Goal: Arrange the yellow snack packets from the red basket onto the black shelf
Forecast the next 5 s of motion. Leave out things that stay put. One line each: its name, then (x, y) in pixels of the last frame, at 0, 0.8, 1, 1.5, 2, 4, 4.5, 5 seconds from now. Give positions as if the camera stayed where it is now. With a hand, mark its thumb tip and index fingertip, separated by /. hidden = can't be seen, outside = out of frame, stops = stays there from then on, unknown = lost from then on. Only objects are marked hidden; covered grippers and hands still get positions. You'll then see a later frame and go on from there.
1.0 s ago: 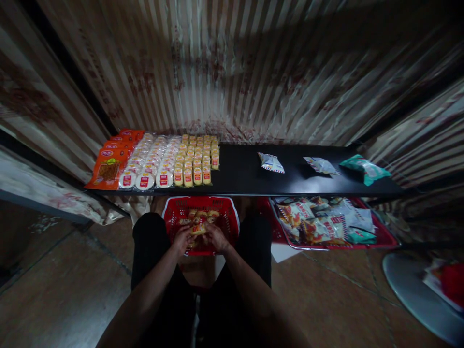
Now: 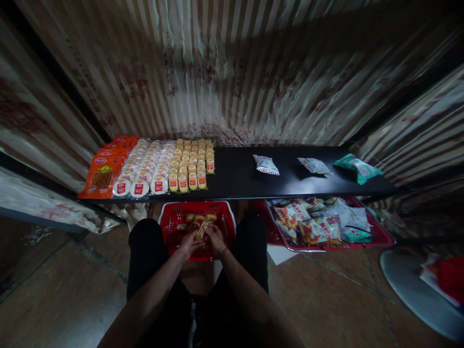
yellow snack packet with red label: (201, 231) (199, 229) (195, 229) (194, 228) (197, 227) (213, 215) (216, 205) (219, 187)
left hand: (198, 231)/(199, 232) (195, 232)/(197, 230) (192, 230)/(195, 228) (192, 230)/(195, 227) (195, 228)/(196, 228) (208, 225)/(210, 219) (212, 214)/(213, 208) (214, 200)/(217, 193)
right hand: (205, 227)/(209, 226) (204, 228)/(205, 226) (205, 228)/(205, 224) (204, 227)/(203, 223) (203, 229)/(202, 227) (213, 221)/(214, 216) (218, 211)/(219, 205) (221, 193)/(221, 188)

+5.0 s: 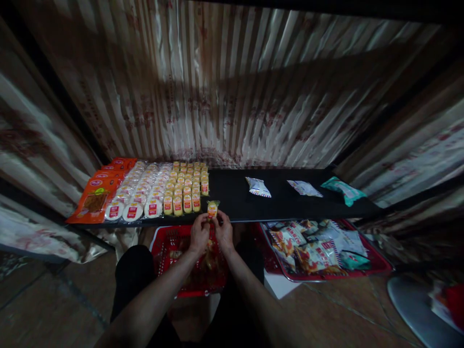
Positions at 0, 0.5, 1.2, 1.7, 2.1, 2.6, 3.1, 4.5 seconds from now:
yellow snack packet with red label: (212, 210) (211, 201) (208, 195) (206, 193) (205, 192) (205, 191) (205, 187) (206, 186)
left hand: (208, 224)/(210, 216) (209, 216)/(211, 207) (211, 208)/(212, 202) (211, 203)/(211, 198) (210, 202)/(210, 196) (210, 208)/(210, 197) (208, 207)/(210, 196) (209, 205)/(210, 194)
right hand: (214, 217)/(215, 211) (213, 208)/(213, 203) (212, 204)/(210, 197) (210, 200)/(208, 194) (209, 198)/(208, 193) (210, 197)/(210, 192) (213, 184)/(209, 181) (212, 168)/(206, 168)

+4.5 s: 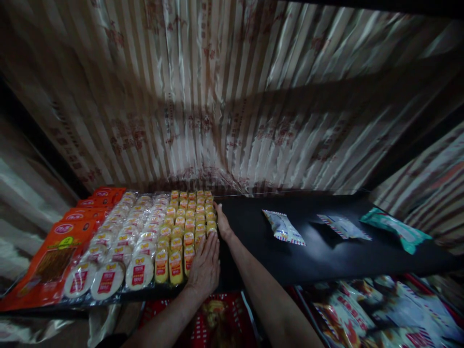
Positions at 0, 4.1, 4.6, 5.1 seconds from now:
yellow snack packet with red label: (212, 229) (210, 242) stops
yellow snack packet with red label: hidden hidden outside (197, 337)

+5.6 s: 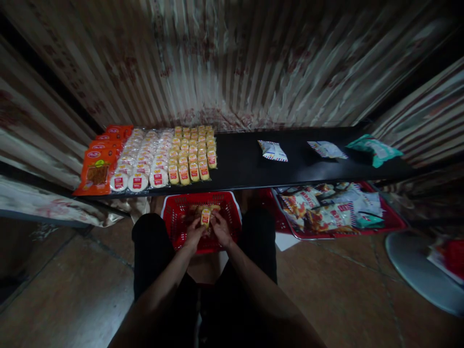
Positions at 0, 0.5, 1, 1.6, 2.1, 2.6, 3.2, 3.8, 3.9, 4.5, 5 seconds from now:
yellow snack packet with red label: (205, 217) (205, 212) (202, 218) (199, 221) (200, 217) (205, 217) (209, 212) (217, 203) (218, 200) (222, 181) (221, 170)
left hand: (207, 226)/(204, 218) (211, 221)/(203, 214) (204, 222)/(205, 218) (197, 224)/(200, 219) (203, 221)/(200, 219) (204, 222)/(204, 220) (207, 222)/(207, 216) (212, 213)/(213, 208) (213, 211)/(215, 205) (217, 196)/(220, 188) (219, 187)/(224, 178)
right hand: (210, 217)/(210, 214) (210, 219)/(210, 218) (210, 219)/(208, 218) (211, 219)/(208, 216) (205, 222)/(205, 219) (206, 221)/(205, 220) (211, 219)/(210, 214) (219, 211)/(217, 205) (221, 208)/(219, 202) (225, 191)/(223, 185) (224, 178)/(222, 174)

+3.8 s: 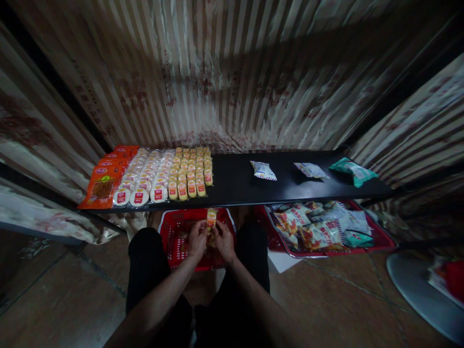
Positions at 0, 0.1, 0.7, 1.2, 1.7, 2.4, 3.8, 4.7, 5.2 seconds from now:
yellow snack packet with red label: (212, 218) (213, 216) (217, 197) (216, 185) (213, 183) (212, 182) (209, 179) (208, 172) (208, 171)
left hand: (207, 228)/(208, 223) (208, 226)/(210, 221) (212, 211)/(215, 204) (214, 202)/(218, 194) (214, 200)/(218, 190) (213, 197)/(217, 188) (209, 201)/(209, 188) (211, 196)/(212, 184) (210, 196)/(212, 184)
right hand: (214, 226)/(212, 221) (215, 223)/(214, 218) (219, 206)/(218, 201) (219, 194)/(217, 190) (216, 191)/(215, 188) (215, 190)/(214, 186) (210, 182)/(214, 180) (216, 174)/(216, 172) (215, 173)/(214, 172)

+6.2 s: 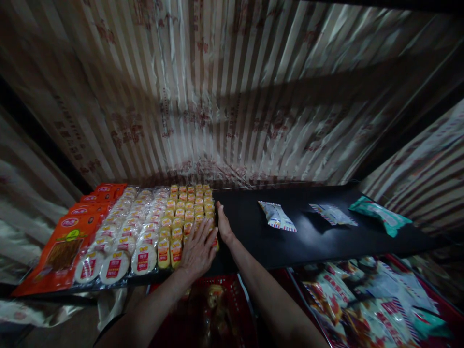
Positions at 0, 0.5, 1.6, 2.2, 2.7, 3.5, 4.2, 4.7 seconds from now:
left hand: (216, 248)/(218, 228) (216, 238)/(214, 221) (215, 238)/(215, 219) (189, 248)/(187, 229) (187, 244)/(186, 226) (188, 221)/(190, 209) (181, 209)/(182, 200) (180, 204)/(181, 195)
right hand: (221, 206)/(217, 202) (217, 196)/(209, 194) (218, 189)/(212, 190) (207, 235)/(209, 218) (206, 234)/(210, 217) (181, 213)/(182, 205) (180, 197)/(184, 197) (179, 196)/(183, 193)

